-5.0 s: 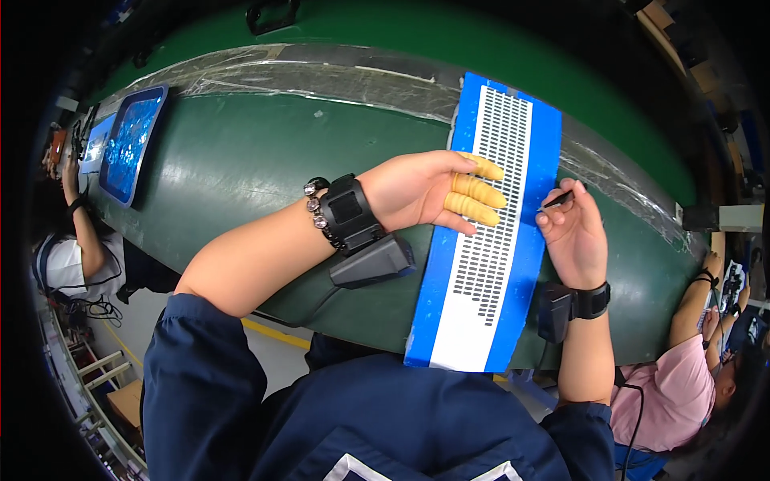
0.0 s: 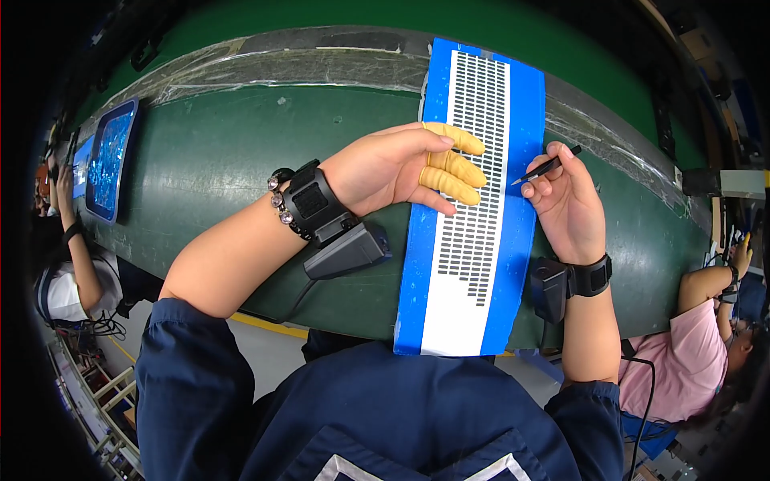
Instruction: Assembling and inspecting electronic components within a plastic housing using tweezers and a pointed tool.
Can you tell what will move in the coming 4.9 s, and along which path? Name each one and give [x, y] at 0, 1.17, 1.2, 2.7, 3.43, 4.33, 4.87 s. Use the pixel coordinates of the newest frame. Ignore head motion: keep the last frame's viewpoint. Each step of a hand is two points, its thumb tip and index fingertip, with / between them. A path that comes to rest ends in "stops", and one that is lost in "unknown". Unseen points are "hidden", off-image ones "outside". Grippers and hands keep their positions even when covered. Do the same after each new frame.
black tweezers: [547, 166] [563, 157] [573, 155] hidden [551, 336] [547, 309] [548, 309]
black plastic housing: hidden [694, 125] [694, 125] [508, 296] [415, 301] [424, 311] [427, 310]
left hand: [450, 133]/[478, 149] [442, 140]/[468, 152] [442, 139]/[468, 151] [463, 191]/[544, 292] [394, 186]/[472, 218] [413, 230]/[447, 260] [414, 229]/[449, 263]
right hand: [569, 150]/[555, 154] [575, 149]/[562, 153] [597, 148]/[581, 151] [605, 323]/[654, 312] [539, 338]/[553, 325] [543, 304]/[565, 298] [542, 303]/[565, 298]

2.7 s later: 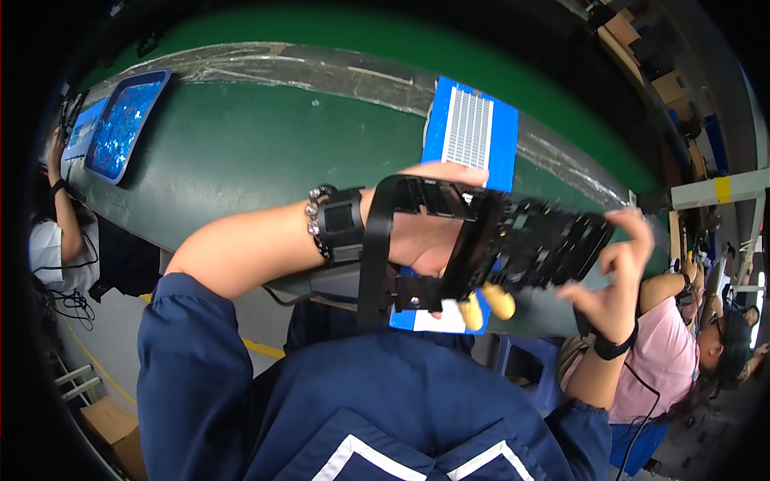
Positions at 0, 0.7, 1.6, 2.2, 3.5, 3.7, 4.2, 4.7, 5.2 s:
black tweezers: hidden [527, 313] [521, 290] [522, 290] [493, 251] [503, 263] [497, 258] stops
black plastic housing: [499, 244] [440, 237] [438, 254] [439, 255] [414, 276] stops
left hand: [476, 158]/[525, 239] [418, 165]/[467, 200] [419, 210]/[441, 242] [420, 209]/[442, 243] [421, 287]/[454, 241] [420, 286]/[452, 243] stops
right hand: [573, 281]/[612, 270] [517, 315]/[527, 304] [518, 285]/[537, 281] [518, 285]/[536, 281] [489, 244]/[507, 223] [503, 252]/[521, 234] [498, 249]/[513, 235] stops

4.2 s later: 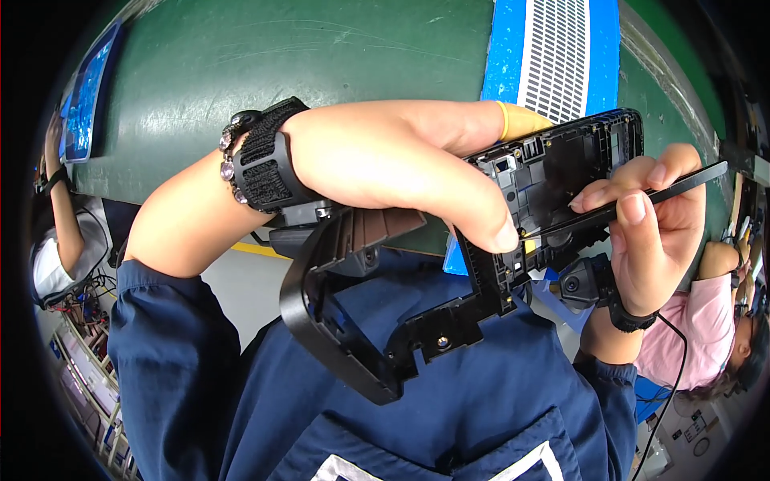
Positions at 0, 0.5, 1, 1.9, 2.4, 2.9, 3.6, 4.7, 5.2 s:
black tweezers: [626, 204] [623, 203] [622, 202] [622, 204] [631, 220] [707, 160] [656, 102] hidden hidden
black plastic housing: [497, 234] [496, 235] [496, 236] [495, 237] [492, 237] [549, 152] hidden hidden hidden
left hand: [502, 254]/[535, 156] [502, 250]/[535, 154] [502, 253]/[535, 156] [502, 254]/[535, 155] [501, 241]/[533, 151] [517, 185]/[535, 78] unknown
right hand: [632, 193]/[652, 171] [626, 186]/[647, 167] [627, 187]/[646, 169] [624, 191]/[646, 170] [648, 211]/[668, 182] [721, 159]/[718, 148] [664, 100]/[658, 94] [700, 70]/[703, 77] [687, 74]/[703, 85]

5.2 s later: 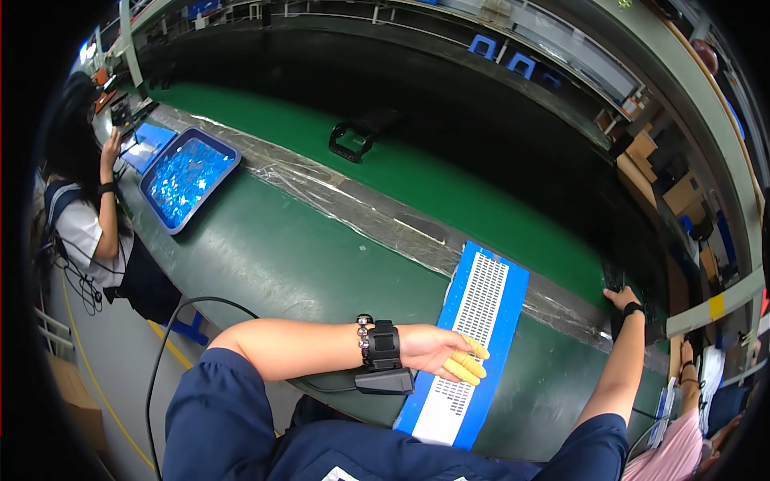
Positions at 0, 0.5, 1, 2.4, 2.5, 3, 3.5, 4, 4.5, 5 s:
black tweezers: hidden hidden [588, 417] [511, 443] [516, 442] [506, 424] stops
black plastic housing: [614, 274] [579, 254] [475, 378] [414, 342] [424, 363] [433, 383] [434, 383] [437, 406] stops
left hand: [471, 344]/[488, 355] [466, 339]/[488, 352] [457, 314]/[492, 385] [440, 320]/[461, 340] [436, 336]/[451, 355] [434, 363]/[438, 375] [437, 366]/[448, 369] [432, 381]/[449, 391] stops
right hand: [606, 294]/[623, 294] [604, 295]/[624, 277] [543, 424]/[583, 411] [507, 445]/[514, 438] [513, 442]/[519, 437] [507, 420]/[518, 416] [503, 419]/[519, 415] [503, 420]/[519, 416] [501, 420]/[518, 418] [513, 417]/[524, 413]

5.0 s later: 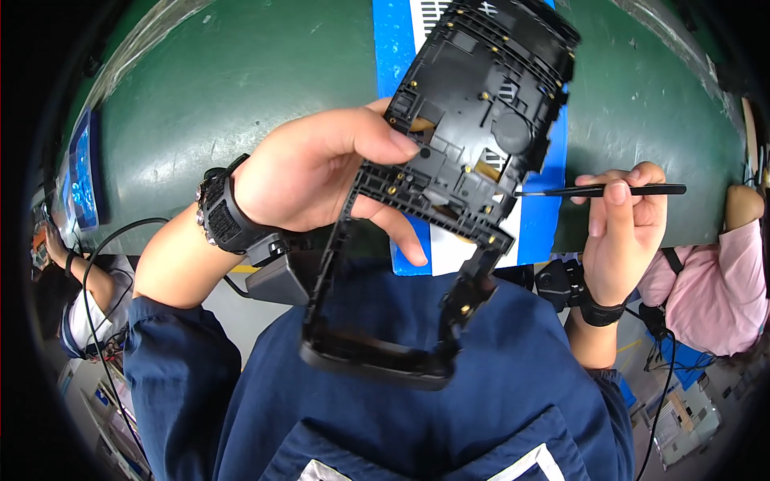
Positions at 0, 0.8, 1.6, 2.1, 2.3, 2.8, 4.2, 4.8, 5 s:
black tweezers: [602, 190] [571, 115] [551, 121] [536, 118] [532, 120] [624, 85] [598, 4] hidden hidden
black plastic housing: [448, 176] [363, 221] [378, 226] [389, 217] [390, 217] [376, 199] hidden hidden hidden
left hand: [394, 122]/[464, 129] [358, 243]/[440, 145] [385, 238]/[429, 162] [370, 247]/[450, 120] [373, 247]/[452, 125] [370, 234]/[464, 104] unknown
right hand: [616, 181]/[633, 172] [543, 98]/[565, 35] [538, 87]/[563, 33] [520, 86]/[549, 31] [515, 95]/[545, 39] [641, 58]/[661, 23] [634, 12]/[620, 11] unknown

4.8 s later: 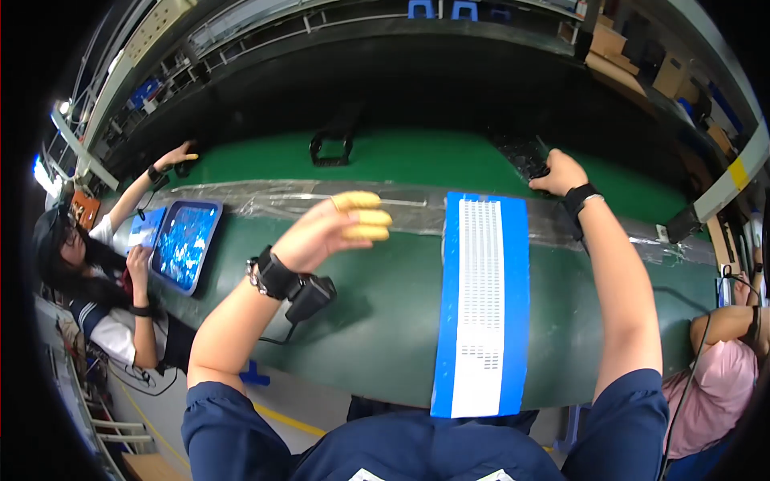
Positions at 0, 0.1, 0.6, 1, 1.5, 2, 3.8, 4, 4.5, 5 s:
black tweezers: hidden hidden hidden [540, 398] [550, 374] [541, 356] [480, 355] stops
black plastic housing: [520, 152] [497, 151] [439, 393] [420, 312] [419, 331] [432, 351] [414, 379] stops
left hand: [358, 213]/[377, 200] [370, 272]/[393, 268] [405, 392]/[450, 344] [400, 280]/[442, 292] [400, 308]/[424, 303] [415, 349]/[430, 307] [410, 382]/[446, 331] [414, 378]/[450, 335] [407, 383]/[447, 334] [410, 384]/[449, 334]
right hand: [536, 185]/[551, 163] [530, 190]/[550, 167] [528, 386]/[561, 366] [539, 396]/[541, 387] [547, 374]/[559, 364] [537, 353]/[554, 342] [475, 354]/[491, 321] stops

